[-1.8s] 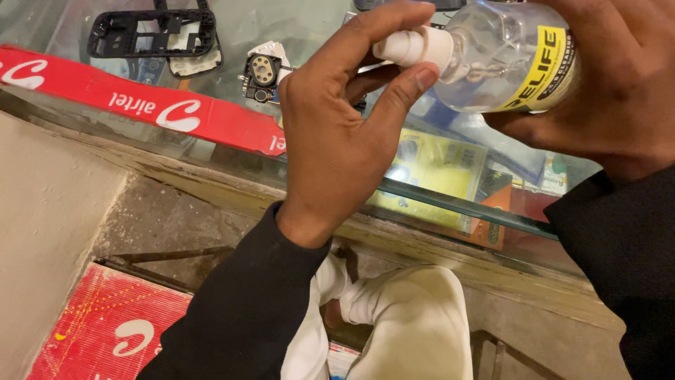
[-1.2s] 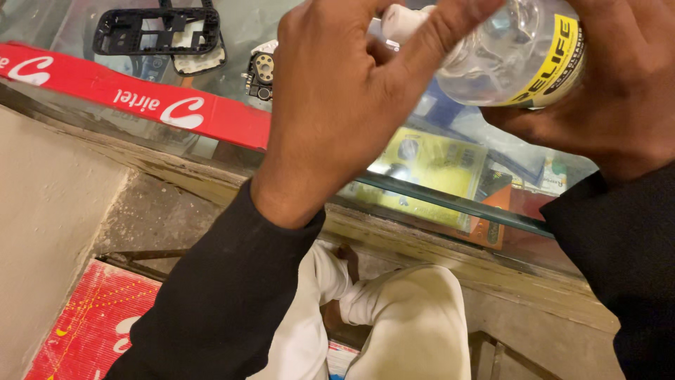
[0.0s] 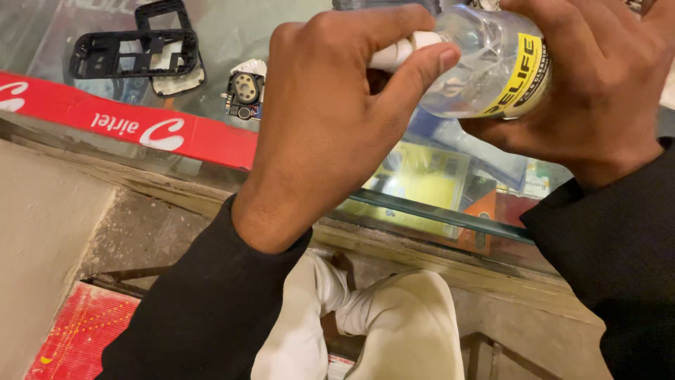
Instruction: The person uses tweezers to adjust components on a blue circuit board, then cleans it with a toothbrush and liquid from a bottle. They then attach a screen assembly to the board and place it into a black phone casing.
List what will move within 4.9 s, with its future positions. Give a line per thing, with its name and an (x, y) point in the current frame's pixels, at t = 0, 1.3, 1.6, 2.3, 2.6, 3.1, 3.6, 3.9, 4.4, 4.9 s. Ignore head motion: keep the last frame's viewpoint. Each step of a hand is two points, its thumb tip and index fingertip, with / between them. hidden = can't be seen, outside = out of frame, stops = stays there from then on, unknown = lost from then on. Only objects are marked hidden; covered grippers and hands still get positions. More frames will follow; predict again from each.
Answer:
clear RELIFE cleaner bottle: (480, 61) hidden (621, 115) stops
white toothbrush with blue bristles: hidden (434, 83) (434, 83) (402, 154) (358, 142) (341, 159) (368, 141) (362, 152) (349, 148) (352, 127)
blue phone circuit board with screen: (249, 93) (249, 93) (249, 93) (267, 101) (266, 103) (267, 102) (267, 103) (267, 102) (269, 103) (274, 105)
left hand: (456, 38)/(424, 34) (326, 189)/(312, 141) (373, 197)/(349, 135) (357, 195)/(355, 139) (356, 190)/(355, 138) (353, 181)/(355, 137) stops

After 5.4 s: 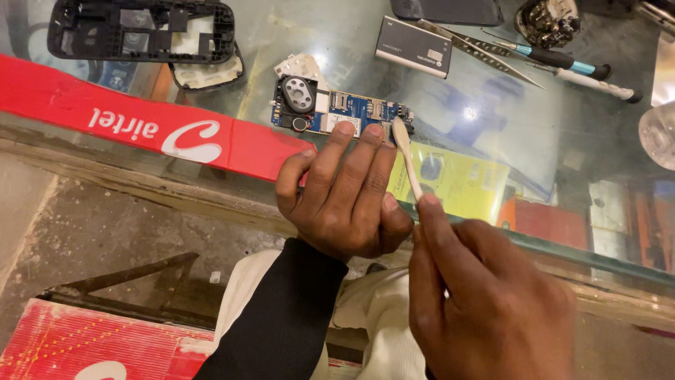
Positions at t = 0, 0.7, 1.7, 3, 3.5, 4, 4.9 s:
white toothbrush with blue bristles: (415, 185) (406, 192) (433, 165) (486, 126) (424, 114) stops
blue phone circuit board with screen: (342, 111) (344, 111) (348, 98) (352, 126) (350, 134) (384, 143) (365, 128)
white keypad membrane sheet: (299, 68) (299, 68) (299, 68) (299, 68) (299, 68) (335, 74) (328, 60)
left hand: (386, 192)/(383, 142) (378, 188)/(360, 179) (385, 166)/(379, 145) (312, 135)/(299, 56) (295, 131)/(316, 56) (305, 86)/(342, 39) (328, 60)/(332, 51)
right hand: (416, 215)/(416, 175) (409, 227)/(408, 189) (423, 193)/(419, 169) (493, 162)/(504, 130) (385, 192)/(418, 152) (425, 185)/(426, 179) (354, 207)/(378, 179)

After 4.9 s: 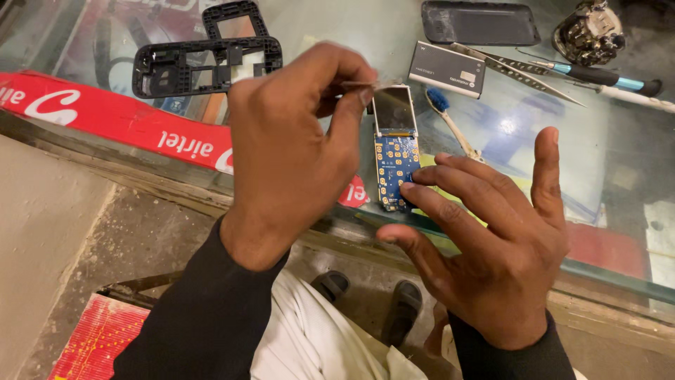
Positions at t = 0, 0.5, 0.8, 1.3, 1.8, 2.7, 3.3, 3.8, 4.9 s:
blue phone circuit board with screen: (397, 146) (395, 143) (397, 144) (400, 140) (408, 133) (394, 113) (403, 113) stops
white keypad membrane sheet: (364, 84) (400, 160) (400, 180) (404, 173) (408, 176) (390, 159) (397, 157) stops
left hand: (363, 85)/(367, 76) (372, 206)/(394, 179) (357, 189)/(374, 169) (384, 196)/(393, 169) (419, 121)/(385, 36) (390, 92)/(388, 17) (388, 115)/(411, 44) (375, 131)/(408, 50) (395, 125)/(412, 47)
right hand: (385, 222)/(409, 195) (410, 217)/(427, 191) (411, 216)/(415, 196) (407, 215)/(418, 185) (411, 191)/(418, 178) (400, 164)/(422, 119) (421, 152)/(442, 127) (414, 160)/(430, 137) (424, 145)/(432, 113)

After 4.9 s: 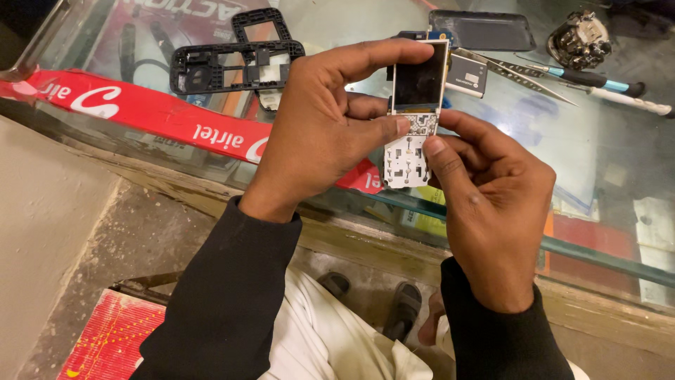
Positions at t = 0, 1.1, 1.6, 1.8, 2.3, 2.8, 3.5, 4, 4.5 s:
white keypad membrane sheet: (408, 150) (412, 143) (410, 139) stops
left hand: (405, 123)/(421, 51) (409, 122)/(428, 36) (392, 112)/(419, 34) (389, 110)/(414, 34) (402, 108)/(413, 29) (382, 118)/(414, 34) (381, 114)/(407, 33) (386, 116)/(408, 36) (395, 112)/(411, 36)
right hand: (431, 142)/(438, 112) (418, 152)/(427, 107) (427, 140)/(423, 105) (430, 139)/(428, 105) (425, 143)/(428, 102) (433, 137)/(431, 101) (419, 152)/(430, 98) (418, 150)/(427, 99) (427, 145)/(426, 104)

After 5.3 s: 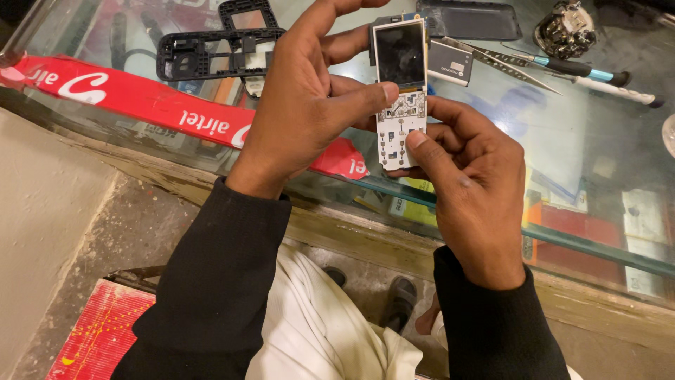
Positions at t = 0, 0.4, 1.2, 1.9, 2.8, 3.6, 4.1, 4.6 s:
blue phone circuit board with screen: (401, 92) (392, 97) (392, 97) (393, 97) (401, 96) (396, 101) (397, 100) (418, 90)
white keypad membrane sheet: (401, 131) (395, 135) (395, 134) (395, 133) (402, 133) (399, 135) (400, 134) (419, 127)
black phone casing frame: (223, 55) (223, 55) (223, 55) (223, 55) (223, 55) (223, 55) (214, 45) (352, 77)
left hand: (391, 88)/outside (396, 77)/(393, 4) (377, 46)/outside (389, 84)/(374, 0) (391, 64)/(377, 0) (193, 87)/(174, 35) (183, 73)/(162, 9) (349, 64)/(313, 7)
right hand: (416, 134)/(412, 102) (410, 140)/(407, 105) (408, 137)/(405, 104) (409, 137)/(407, 103) (414, 137)/(414, 106) (411, 138)/(409, 104) (412, 136)/(411, 105) (431, 128)/(422, 98)

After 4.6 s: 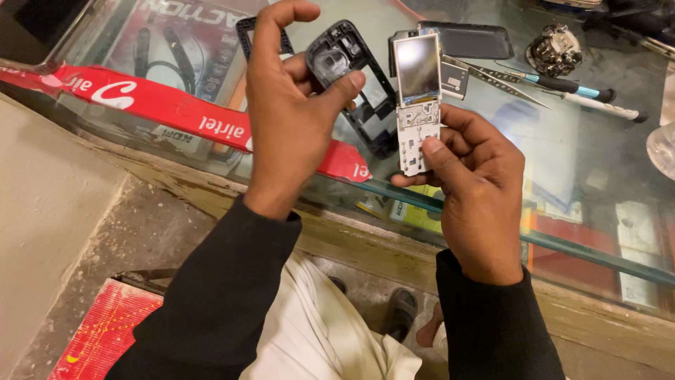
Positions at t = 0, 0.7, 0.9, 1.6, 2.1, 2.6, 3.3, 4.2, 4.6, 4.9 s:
blue phone circuit board with screen: (418, 102) (460, 110) (474, 109) (404, 114) (390, 119) (382, 113) (380, 125) (367, 129) (365, 128) (369, 117)
white keypad membrane sheet: (419, 137) hidden hidden (417, 142) (401, 146) (394, 143) (393, 157) (380, 156) (379, 155) (388, 140)
black phone casing frame: (356, 90) (389, 114) (391, 116) (389, 119) (382, 120) (382, 112) (382, 124) (367, 127) (365, 126) (370, 115)
left hand: (354, 78)/(322, 26) (378, 99)/(382, 61) (374, 104)/(384, 61) (377, 93)/(372, 47) (376, 93)/(360, 48) (366, 83)/(362, 38) (353, 75)/(362, 56) (353, 81)/(364, 69) (353, 81)/(359, 67) (351, 72)/(359, 49)
right hand: (430, 138)/(421, 110) (472, 138)/(446, 114) (484, 147)/(451, 115) (438, 136)/(432, 113) (426, 144)/(422, 116) (421, 147)/(430, 109) (409, 162)/(415, 126) (397, 169)/(406, 135) (396, 172)/(404, 132) (409, 162)/(412, 119)

